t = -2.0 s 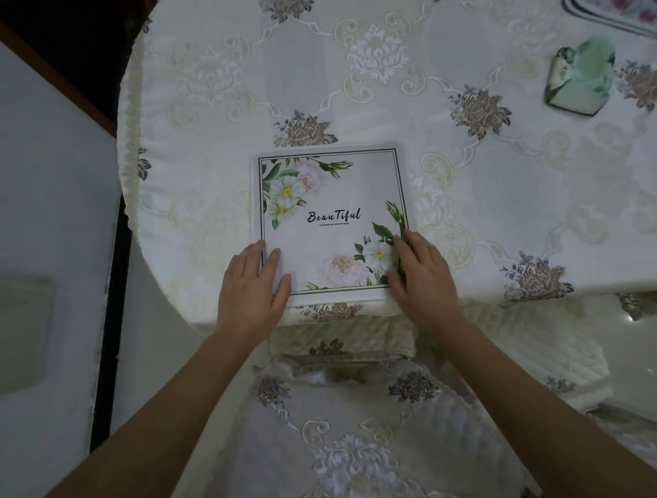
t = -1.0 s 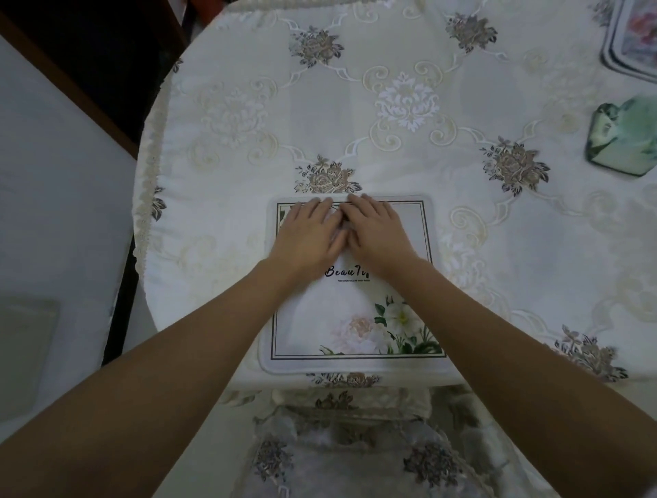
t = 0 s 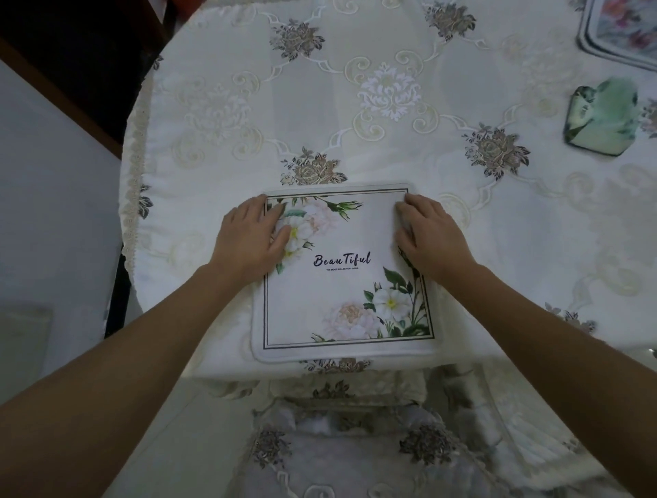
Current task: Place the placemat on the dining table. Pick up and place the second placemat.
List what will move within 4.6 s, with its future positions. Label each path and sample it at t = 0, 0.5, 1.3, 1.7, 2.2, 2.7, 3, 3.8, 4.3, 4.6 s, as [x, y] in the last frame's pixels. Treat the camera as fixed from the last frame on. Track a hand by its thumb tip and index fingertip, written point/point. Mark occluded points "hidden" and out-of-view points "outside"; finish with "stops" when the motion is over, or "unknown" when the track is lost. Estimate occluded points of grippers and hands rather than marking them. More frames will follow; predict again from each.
left hand: [284, 228]/[277, 207] [285, 359]/[275, 329] [285, 398]/[279, 358] [287, 398]/[274, 355] outside outside outside outside outside outside
right hand: [405, 232]/[404, 211] [414, 363]/[415, 328] [423, 389]/[422, 352] [428, 395]/[431, 352] [356, 478]/[348, 435] outside outside outside outside outside

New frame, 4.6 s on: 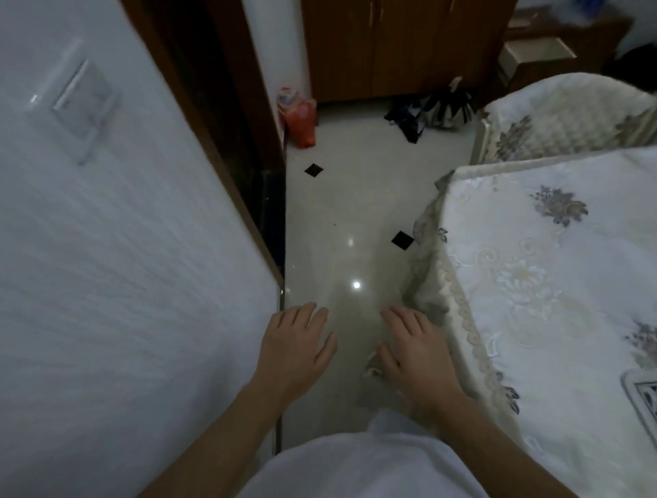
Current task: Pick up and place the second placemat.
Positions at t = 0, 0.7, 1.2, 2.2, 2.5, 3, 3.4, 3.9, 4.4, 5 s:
left hand: [329, 334]/[320, 315] [291, 185]/[283, 187] [341, 105]/[337, 109] [381, 23]/[378, 31] [452, 10]/[453, 19] [516, 0]/[515, 6] outside/[566, 2] outside outside outside
right hand: [383, 341]/[387, 315] [320, 182]/[321, 174] [367, 124]/[374, 121] [403, 35]/[411, 33] [463, 29]/[474, 37] [535, 18]/[548, 19] [584, 12]/[597, 16] outside outside outside

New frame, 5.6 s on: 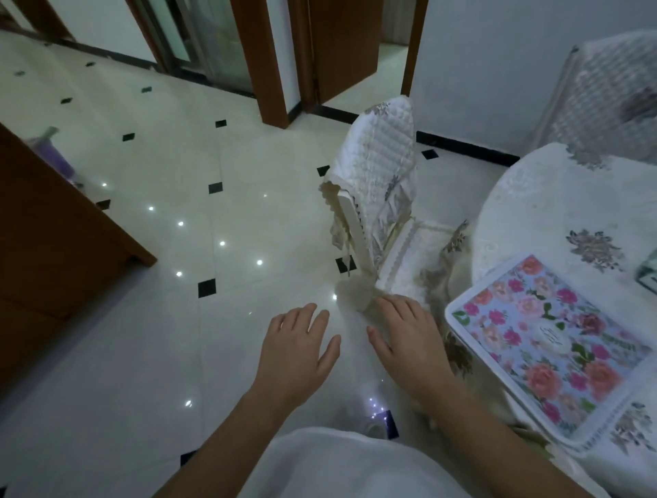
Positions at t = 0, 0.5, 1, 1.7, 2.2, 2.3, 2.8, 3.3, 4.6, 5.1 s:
pink rose-patterned placemat: [552, 339] [552, 339] [552, 339] [550, 335] [544, 334] [536, 328] [520, 321] [566, 465] outside hidden
left hand: [333, 337]/[321, 318] [379, 266]/[377, 255] [493, 305]/[493, 294] [502, 299]/[502, 284] [502, 280]/[504, 270] [502, 275]/[510, 269] [514, 263]/[522, 260] [611, 380]/[646, 390] outside unknown
right hand: [372, 325]/[378, 301] [425, 306]/[442, 295] [534, 359]/[551, 360] [584, 378]/[605, 368] [598, 380]/[613, 374] [593, 376]/[608, 372] [553, 375]/[581, 375] outside unknown

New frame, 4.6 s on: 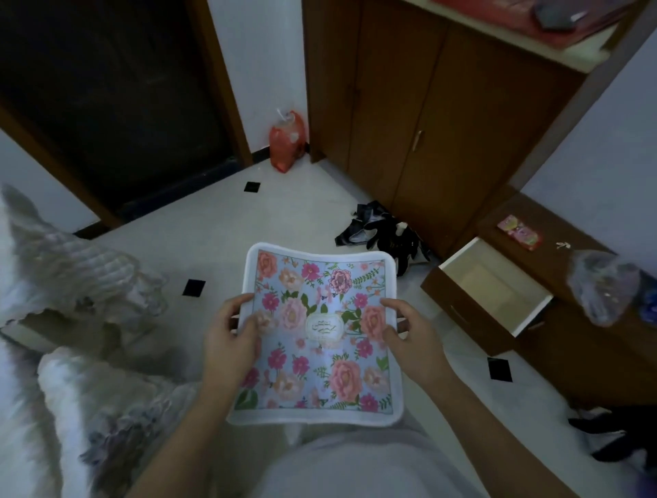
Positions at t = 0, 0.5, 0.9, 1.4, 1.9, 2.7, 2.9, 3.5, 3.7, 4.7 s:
pink rose-patterned placemat: [324, 328] [221, 238] [80, 249] outside outside outside outside outside outside outside
left hand: [253, 316]/[253, 299] [157, 254]/[148, 241] outside outside outside outside outside outside outside outside
right hand: [387, 325]/[381, 303] [265, 220]/[254, 207] [126, 214]/[99, 204] [13, 193]/outside outside outside outside outside outside outside

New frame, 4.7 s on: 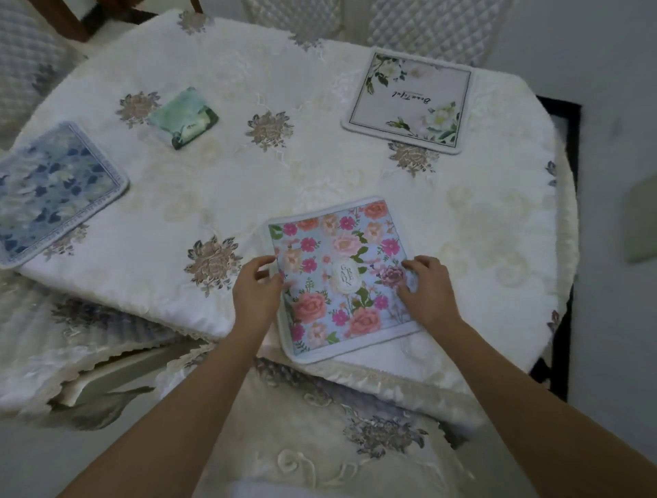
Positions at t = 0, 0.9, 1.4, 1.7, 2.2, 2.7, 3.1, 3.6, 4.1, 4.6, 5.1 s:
pink rose-patterned placemat: [344, 275] [352, 290] [351, 294] [351, 286] stops
left hand: [280, 272]/[275, 257] [296, 276]/[295, 261] [289, 285]/[287, 269] [291, 276]/[290, 258] [303, 270]/[301, 253] [345, 248]/[347, 225] [344, 245]/[344, 222] [334, 239]/[335, 220] [336, 239]/[335, 219] [350, 237]/[351, 220] [321, 244]/[319, 226]
right hand: [401, 289]/[407, 266] [410, 329]/[422, 310] [403, 332]/[416, 312] [403, 322]/[413, 302] [397, 301]/[407, 279] [364, 254]/[369, 231] [376, 255]/[384, 234] [388, 254]/[392, 234] [392, 253]/[395, 232] [380, 246]/[384, 226] [407, 272]/[420, 250]

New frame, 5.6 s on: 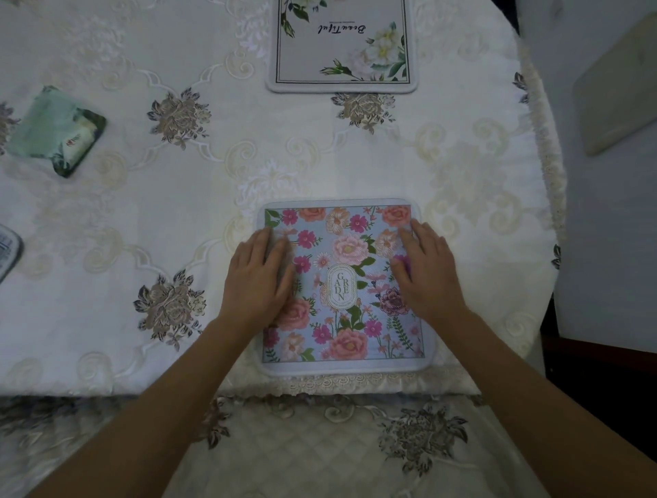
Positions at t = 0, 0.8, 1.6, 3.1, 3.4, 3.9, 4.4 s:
left hand: [289, 266]/[280, 240] [286, 325]/[279, 296] [281, 383]/[284, 356] [280, 373]/[276, 338] [283, 321]/[273, 288] [295, 243]/[283, 219] [299, 236]/[294, 213]
right hand: [398, 258]/[404, 229] [405, 336]/[413, 299] [389, 386]/[369, 353] [420, 364]/[417, 321] [408, 317]/[410, 278] [385, 239]/[389, 209] [370, 237]/[368, 208]

